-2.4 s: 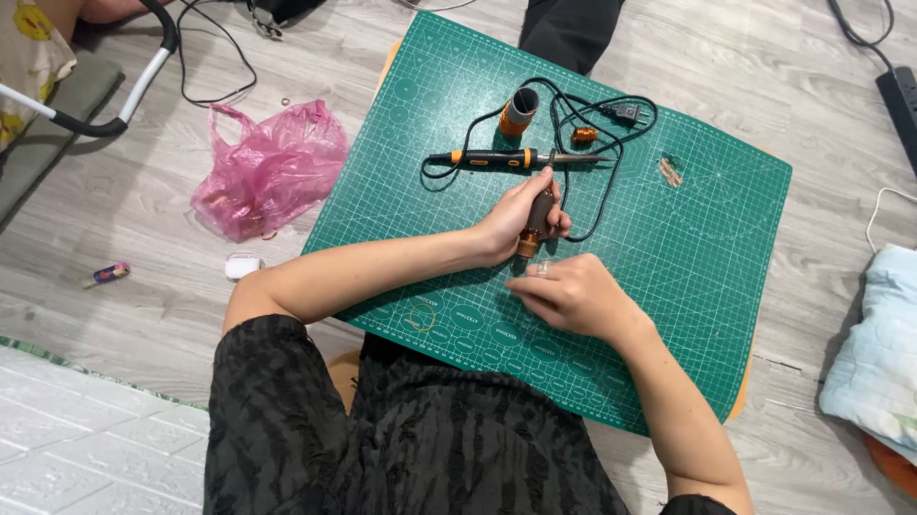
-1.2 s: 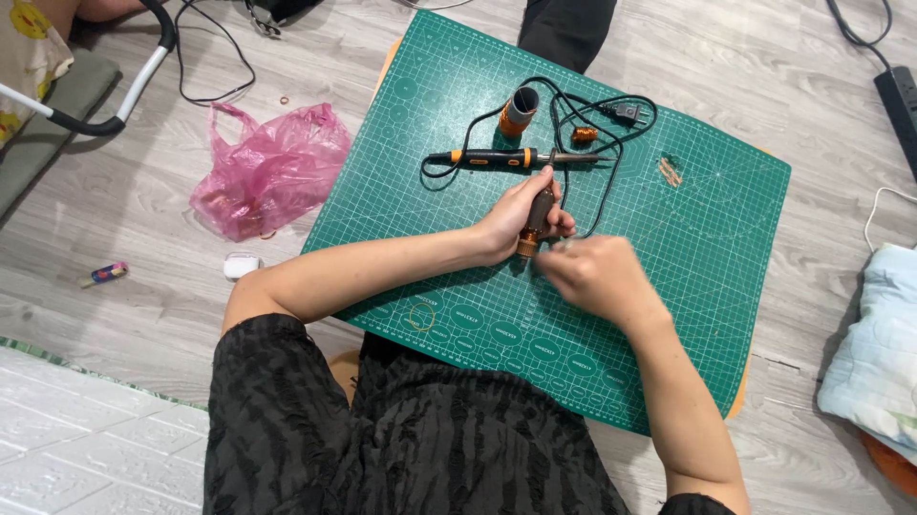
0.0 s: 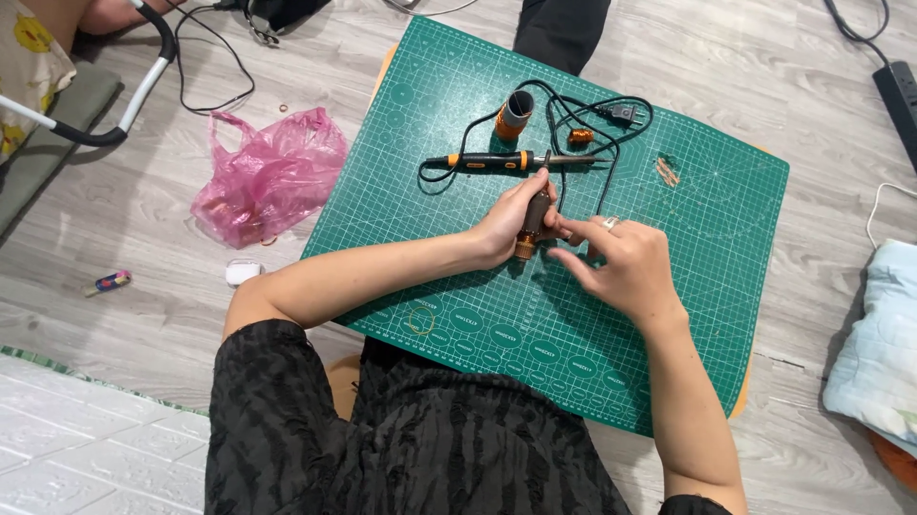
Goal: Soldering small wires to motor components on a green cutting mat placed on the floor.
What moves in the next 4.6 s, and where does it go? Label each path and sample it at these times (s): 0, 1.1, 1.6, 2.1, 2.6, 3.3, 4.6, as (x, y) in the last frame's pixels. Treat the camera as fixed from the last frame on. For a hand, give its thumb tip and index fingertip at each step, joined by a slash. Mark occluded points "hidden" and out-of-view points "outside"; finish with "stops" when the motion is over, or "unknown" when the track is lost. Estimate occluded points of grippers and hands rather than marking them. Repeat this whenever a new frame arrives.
right hand: (561, 244)/(567, 229) (504, 281)/(506, 286) (611, 213)/(605, 214) (618, 218)/(618, 218) (569, 242)/(580, 243) (556, 256)/(565, 249) (522, 268)/(518, 274)

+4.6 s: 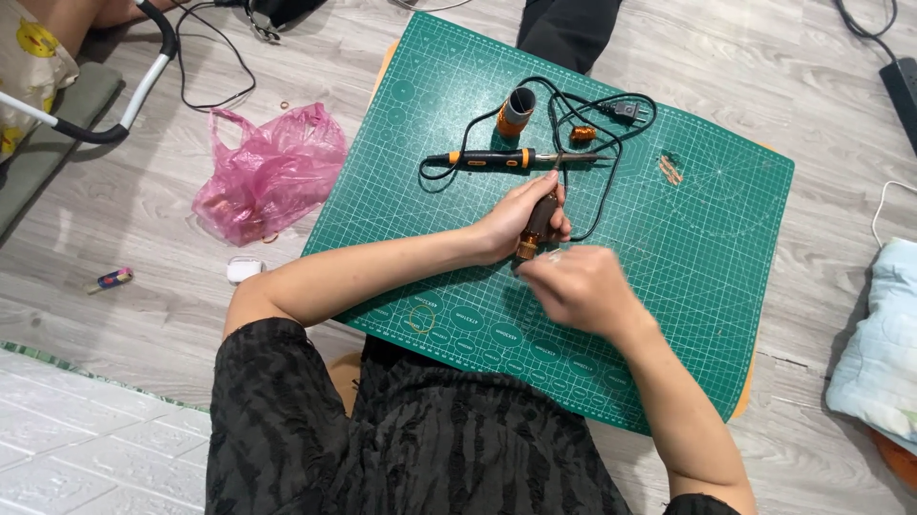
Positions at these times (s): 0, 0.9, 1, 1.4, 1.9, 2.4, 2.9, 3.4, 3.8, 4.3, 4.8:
right hand: (525, 267)/(522, 273) (593, 218)/(592, 194) (590, 216)/(592, 193) (580, 231)/(573, 229) (583, 239)/(587, 240) (590, 251)/(588, 256) (566, 275)/(562, 275) (523, 293)/(503, 294) (618, 236)/(605, 245) (601, 252)/(590, 231) (557, 252)/(558, 246)

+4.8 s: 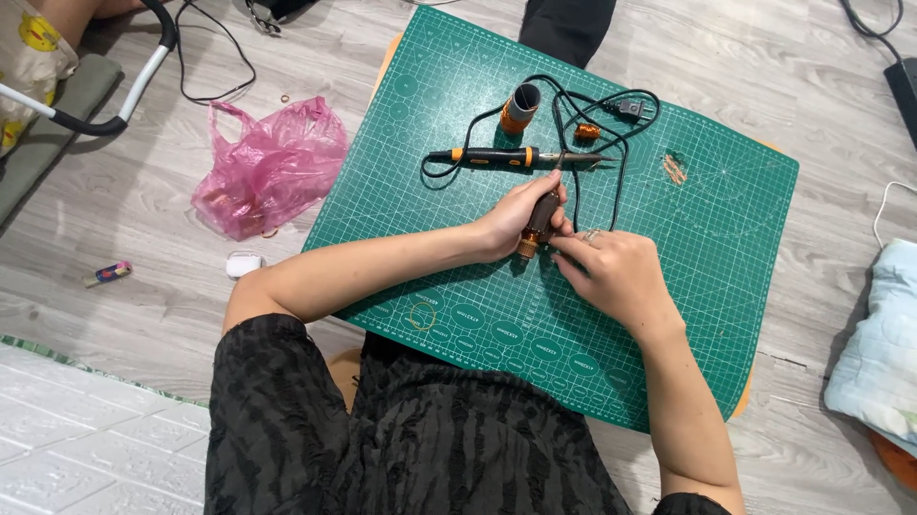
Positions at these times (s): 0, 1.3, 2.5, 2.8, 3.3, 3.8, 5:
right hand: (559, 252)/(560, 246) (539, 284)/(532, 281) (561, 255)/(561, 255) (542, 273)/(546, 270) (504, 275)/(506, 277) (607, 226)/(605, 222) (545, 251)/(551, 258)

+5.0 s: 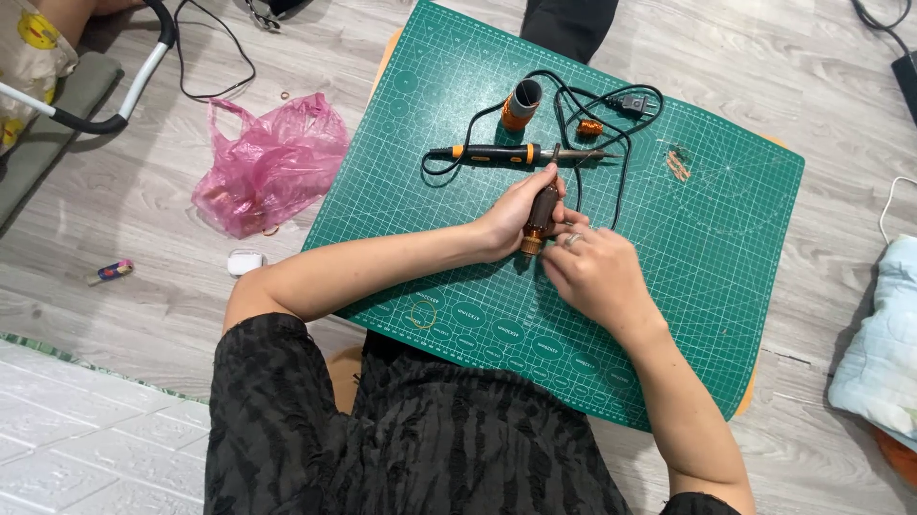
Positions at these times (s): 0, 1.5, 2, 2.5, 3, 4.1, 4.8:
motor armature with copper windings: (542, 212) (544, 216) (542, 214) (542, 212) (543, 214) (539, 189) (341, 74)
left hand: (550, 160)/(563, 191) (552, 163)/(566, 198) (549, 163)/(564, 193) (552, 161)/(565, 192) (550, 162)/(565, 192) (553, 138)/(567, 171) (330, 3)/(357, 39)
right hand: (546, 248)/(552, 255) (666, 212)/(670, 208) (570, 243)/(572, 229) (558, 238)/(560, 245) (554, 246)/(559, 253) (686, 192)/(695, 188) (692, 197)/(695, 183)

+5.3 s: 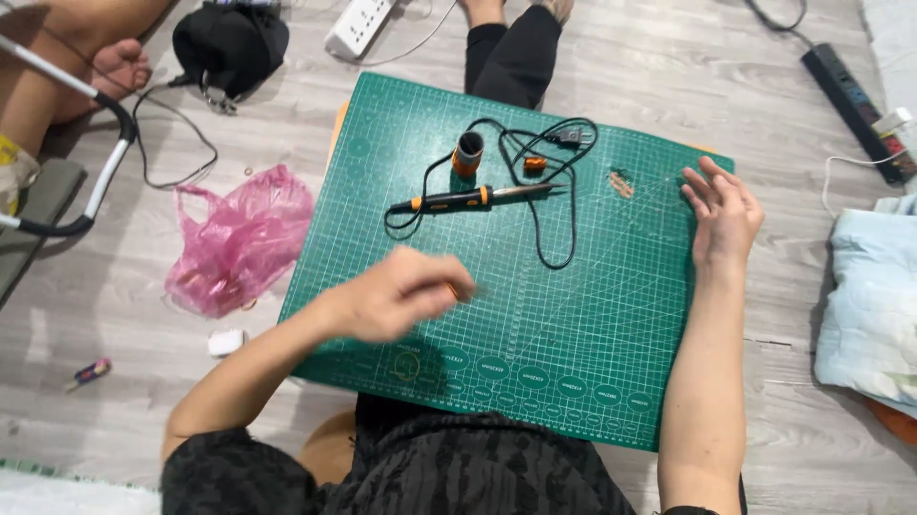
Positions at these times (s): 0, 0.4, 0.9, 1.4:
motor armature with copper windings: (437, 286) (463, 291) (456, 283) (464, 270)
left hand: (446, 304)/(465, 302) (486, 314)/(475, 292) (483, 304)/(475, 288) (483, 297)/(487, 282)
right hand: (721, 182)/(712, 166) (805, 190)/(794, 193) (817, 220)/(803, 231) (797, 205)/(801, 222)

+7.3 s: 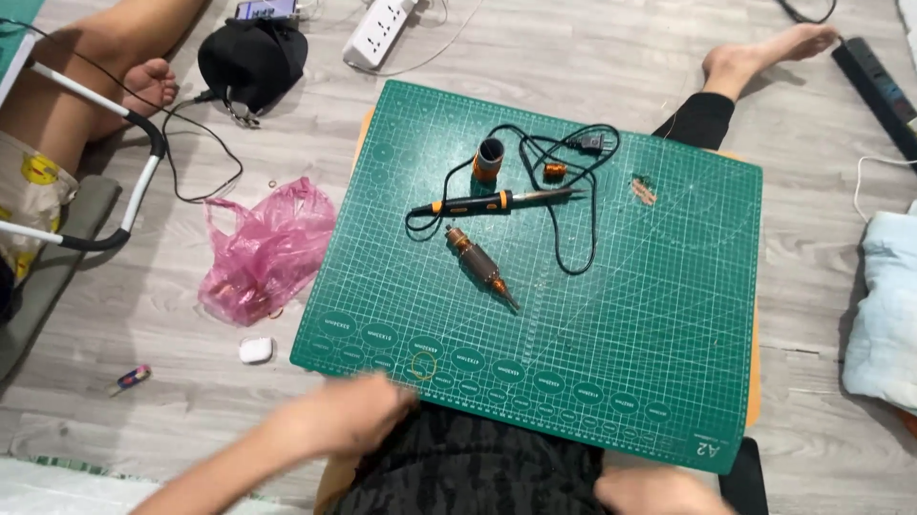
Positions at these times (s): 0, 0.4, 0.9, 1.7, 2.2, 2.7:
motor armature with copper windings: (479, 265) (479, 265) (516, 293) (526, 282) (537, 310) (539, 305)
left hand: (402, 399)/(400, 398) (473, 312)/(506, 276) (524, 314)/(529, 295) (562, 294)/(560, 282) (546, 320)/(564, 307) (548, 322)/(562, 292)
right hand: (623, 514)/(617, 514) (592, 333)/(613, 345) (552, 310)/(559, 310) (571, 289)/(563, 286) (574, 276)/(577, 280) (575, 282)/(579, 284)

